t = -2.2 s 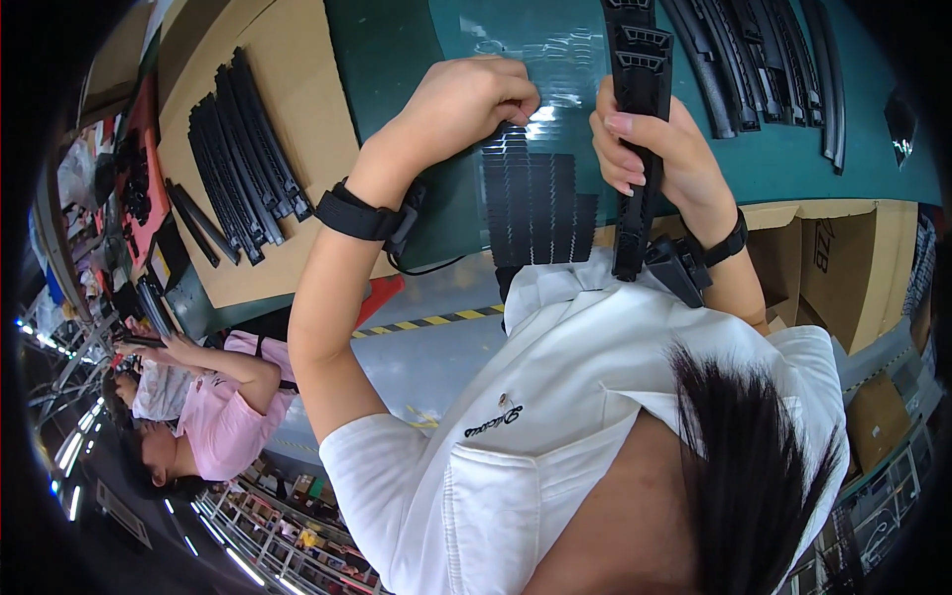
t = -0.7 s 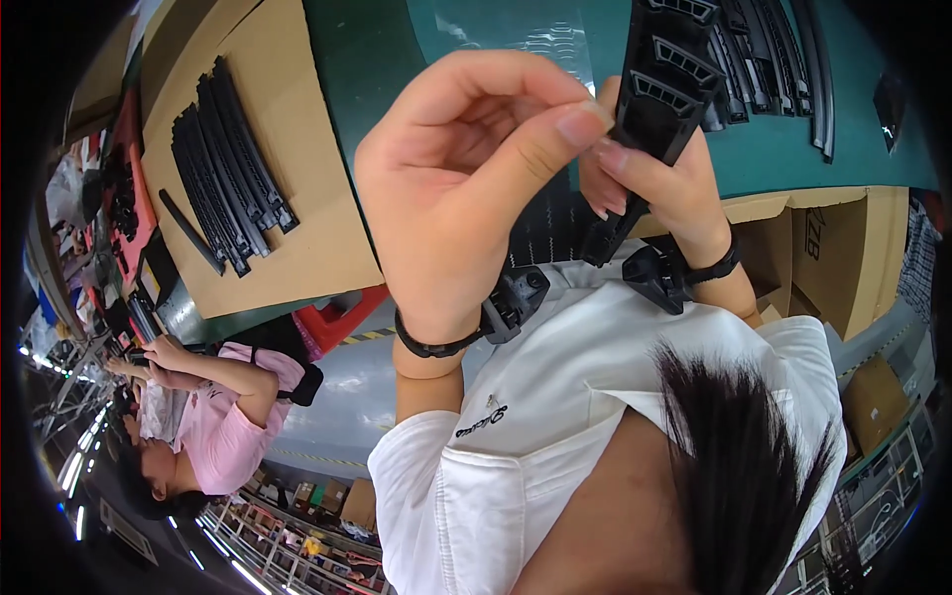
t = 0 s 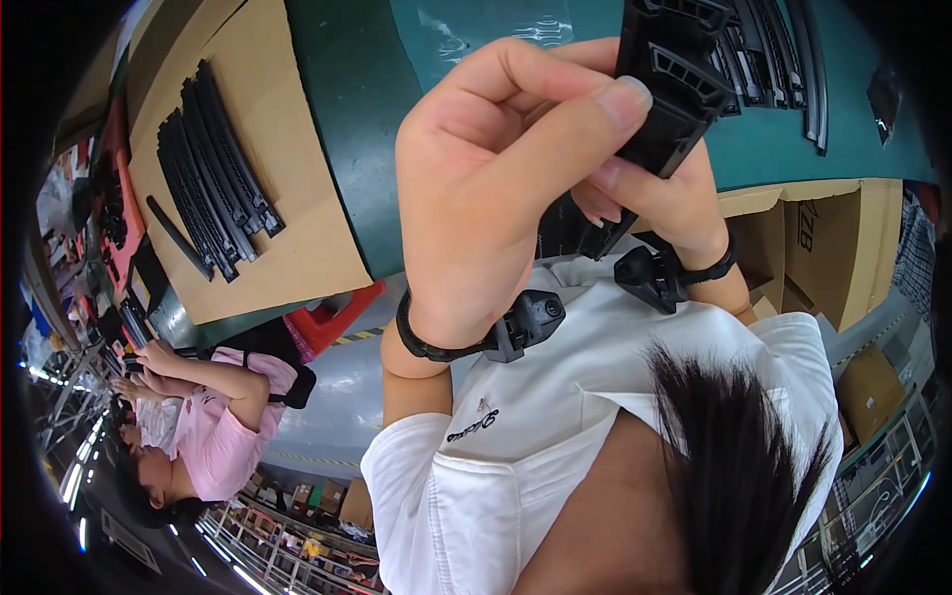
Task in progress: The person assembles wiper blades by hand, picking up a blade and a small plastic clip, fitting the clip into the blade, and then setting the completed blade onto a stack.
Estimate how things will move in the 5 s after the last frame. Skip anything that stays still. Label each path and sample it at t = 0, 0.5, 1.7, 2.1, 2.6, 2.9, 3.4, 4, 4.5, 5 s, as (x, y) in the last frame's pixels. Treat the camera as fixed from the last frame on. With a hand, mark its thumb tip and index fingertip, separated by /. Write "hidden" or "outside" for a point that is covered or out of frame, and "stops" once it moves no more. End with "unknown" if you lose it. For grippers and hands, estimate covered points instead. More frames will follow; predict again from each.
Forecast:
bunch of black wiper blades: (665, 116) (663, 118) (646, 125) (660, 130) (645, 131) (643, 129) (649, 120) (639, 137) (649, 143) (652, 149)
small black clip: hidden hidden hidden hidden (487, 128) (500, 129) (506, 59) hidden hidden hidden
left hand: (606, 105)/(611, 109) (606, 108)/(594, 111) (529, 85)/(514, 60) (455, 130)/(466, 114) (484, 119)/(497, 113) (494, 118)/(497, 114) (468, 48)/(475, 59) (587, 105)/(611, 108) (585, 118)/(608, 116) (573, 122)/(595, 119)
right hand: (575, 167)/(578, 143) (572, 174)/(563, 129) (573, 175)/(571, 148) (619, 129)/(633, 141) (599, 138)/(615, 146) (595, 147)/(608, 149) (594, 145)/(613, 148) (562, 197)/(549, 162) (563, 203)/(550, 164) (559, 208)/(549, 160)

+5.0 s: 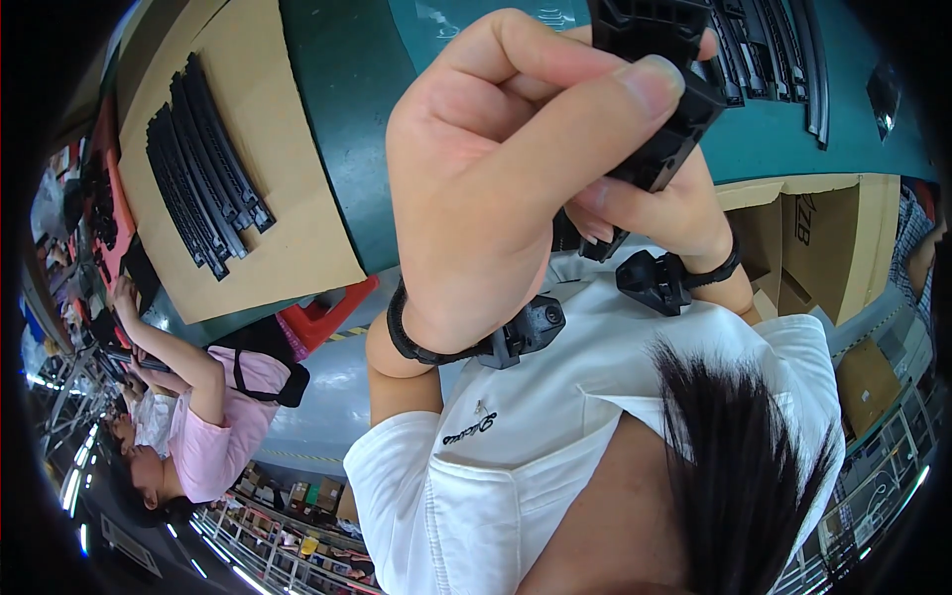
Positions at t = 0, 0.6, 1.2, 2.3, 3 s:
bunch of black wiper blades: (662, 134) (648, 119) (688, 113) (664, 123) (658, 103)
left hand: (581, 103)/(603, 101) (578, 89)/(593, 80) (446, 74)/(452, 60) (477, 109)/(473, 111) (564, 16)/(587, 12)
right hand: (563, 194)/(552, 145) (572, 187)/(564, 160) (633, 131)/(647, 143) (604, 149)/(612, 143) (569, 165)/(561, 116)

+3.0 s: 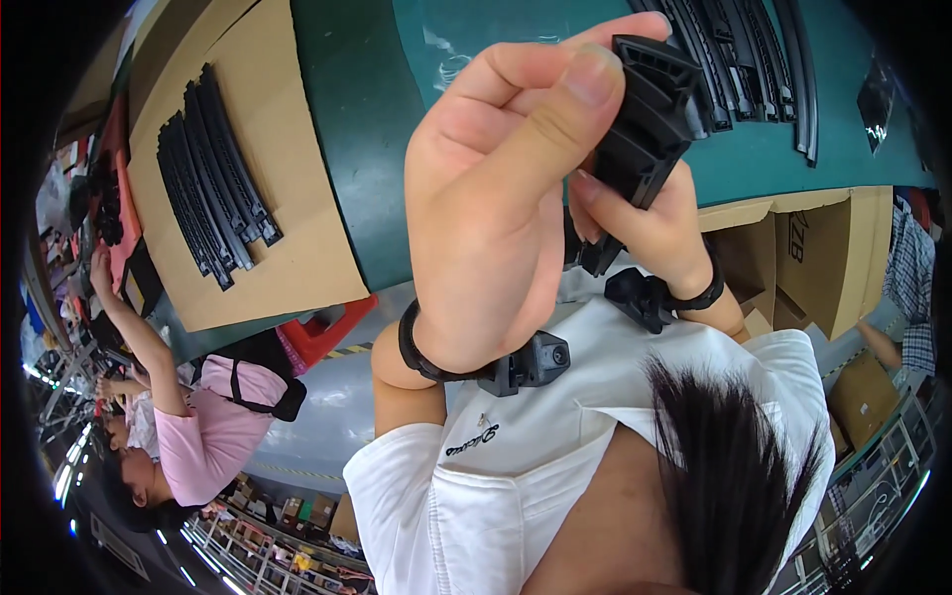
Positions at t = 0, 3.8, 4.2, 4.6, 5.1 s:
bunch of black wiper blades: (644, 134) (654, 156) (653, 146) (680, 151) (704, 192)
right hand: (564, 190)/(558, 145) (572, 213)/(567, 162) (582, 214)/(586, 177) (595, 207)/(599, 193) (593, 250)/(592, 214)

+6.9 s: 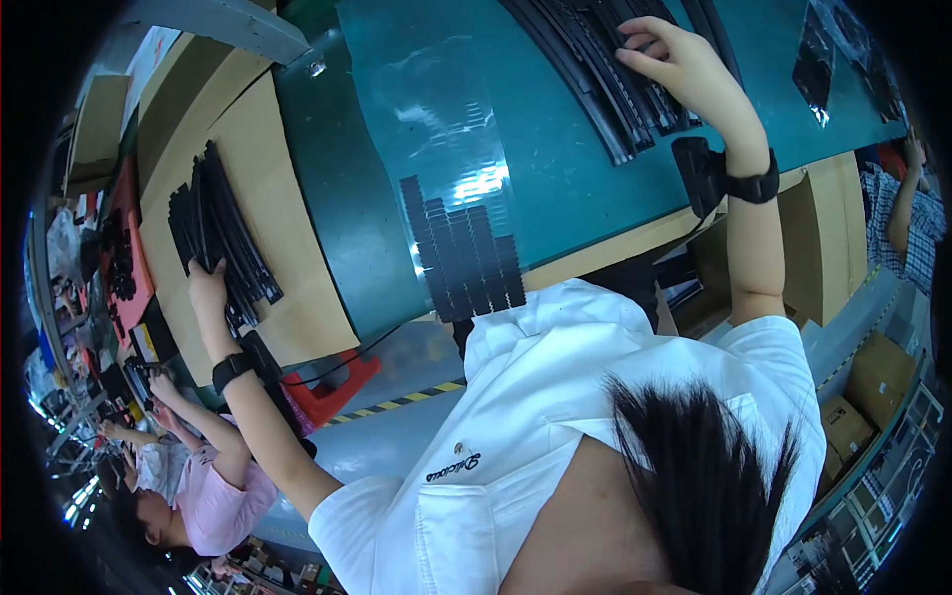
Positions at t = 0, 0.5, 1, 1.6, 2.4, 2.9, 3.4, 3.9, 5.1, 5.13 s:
bunch of black wiper blades: (208, 242) (210, 264) hidden hidden hidden hidden hidden hidden hidden hidden
curved black wiper blade: hidden (602, 97) (639, 89) (655, 150) (548, 184) (516, 168) (522, 164) (523, 168) (526, 163) (538, 165)
left hand: (217, 253)/(193, 253) (324, 202)/(320, 175) (429, 200)/(437, 193) (434, 196)/(440, 186) (426, 187)/(425, 186) (483, 138)/(488, 144) (492, 133)/(503, 132) (479, 136)/(482, 133) (471, 124)/(484, 95) (470, 124)/(492, 96)
right hand: (624, 58)/(620, 30) (585, 98)/(609, 91) (639, 39)/(586, 22) (694, 36)/(642, 47) (536, 152)/(533, 184) (520, 181)/(507, 172) (520, 184)/(510, 165) (522, 191)/(515, 172) (510, 198)/(506, 177) (510, 197)/(507, 177)

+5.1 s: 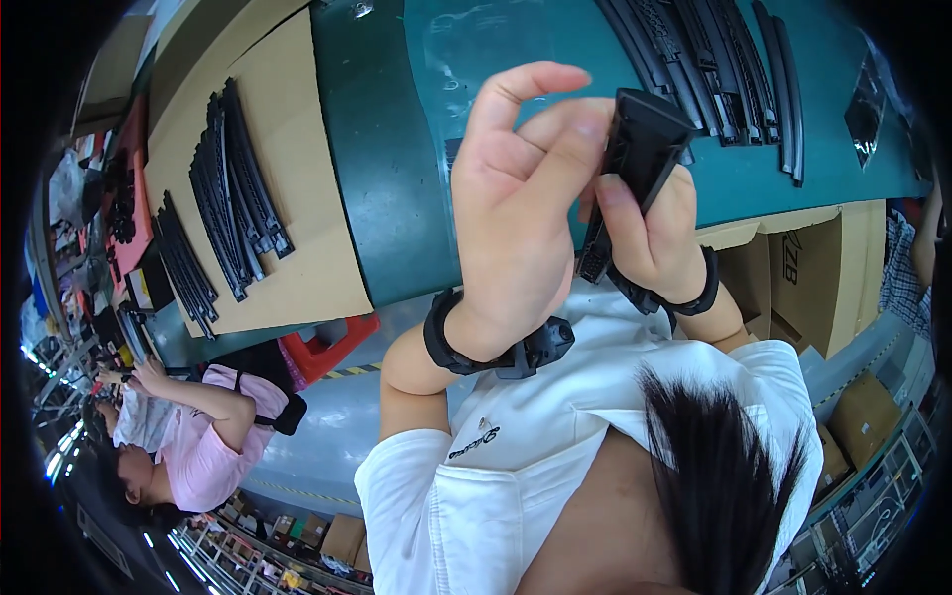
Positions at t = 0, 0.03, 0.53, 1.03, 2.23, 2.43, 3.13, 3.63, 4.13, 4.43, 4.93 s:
curved black wiper blade: (632, 167) (631, 166) (602, 185) (425, 137) (217, 253) stops
curved black wiper blade: hidden hidden hidden hidden (780, 99) (791, 109) (661, 162) (634, 159) (662, 159) stops
left hand: (579, 106)/(583, 73) (581, 106)/(595, 77) (570, 128)/(613, 136) (266, 237)/(283, 230) (471, 178)/(478, 164) (476, 176)/(485, 168) (476, 160)/(478, 158) (533, 113)/(556, 109) (631, 119)/(642, 123) (632, 121)/(639, 122) (638, 133)/(643, 123)
right hand: (579, 189)/(579, 165) (580, 188)/(580, 165) (564, 225)/(575, 203) (666, 88)/(657, 47) (844, 84)/(844, 65) (834, 76)/(826, 57) (710, 83)/(662, 91) (720, 127)/(574, 132) (727, 185)/(589, 130) (724, 187)/(597, 133) (720, 189)/(596, 140)

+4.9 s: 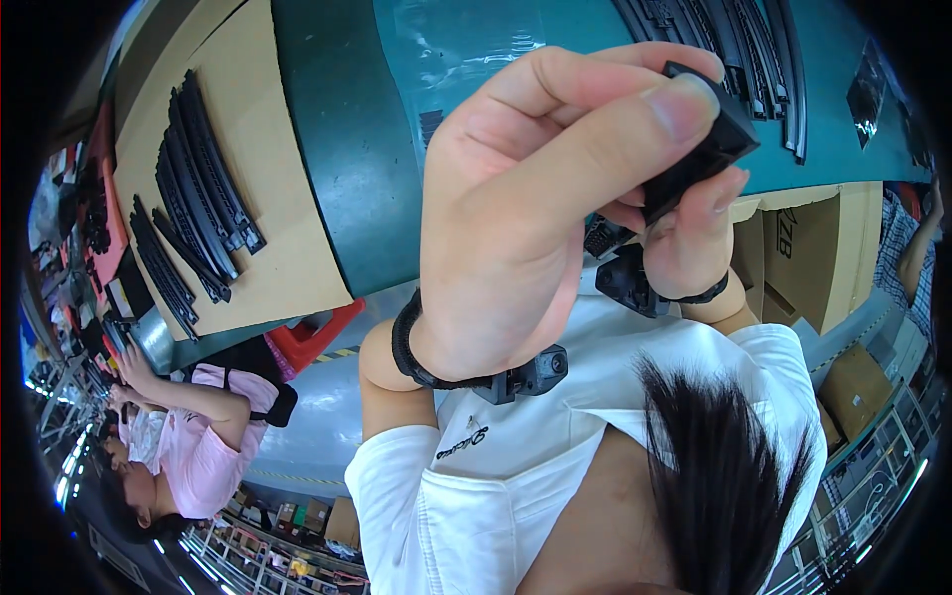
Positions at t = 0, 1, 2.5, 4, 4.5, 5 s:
curved black wiper blade: (693, 155) (679, 153) (734, 230) (196, 229) (184, 216) (175, 310)
curved black wiper blade: hidden hidden hidden hidden (774, 72) (674, 152)
left hand: (675, 123)/(674, 107) (618, 66)/(613, 34) (747, 280)/(748, 139) (161, 229)/(170, 208) (167, 162)/(175, 140) (599, 193)/(650, 94)
right hand: (759, 195)/(600, 118) (754, 158)/(569, 118) (819, 256)/(611, 212) (790, 52)/(785, 37) (748, 44)/(758, 37) (731, 144)/(706, 112)

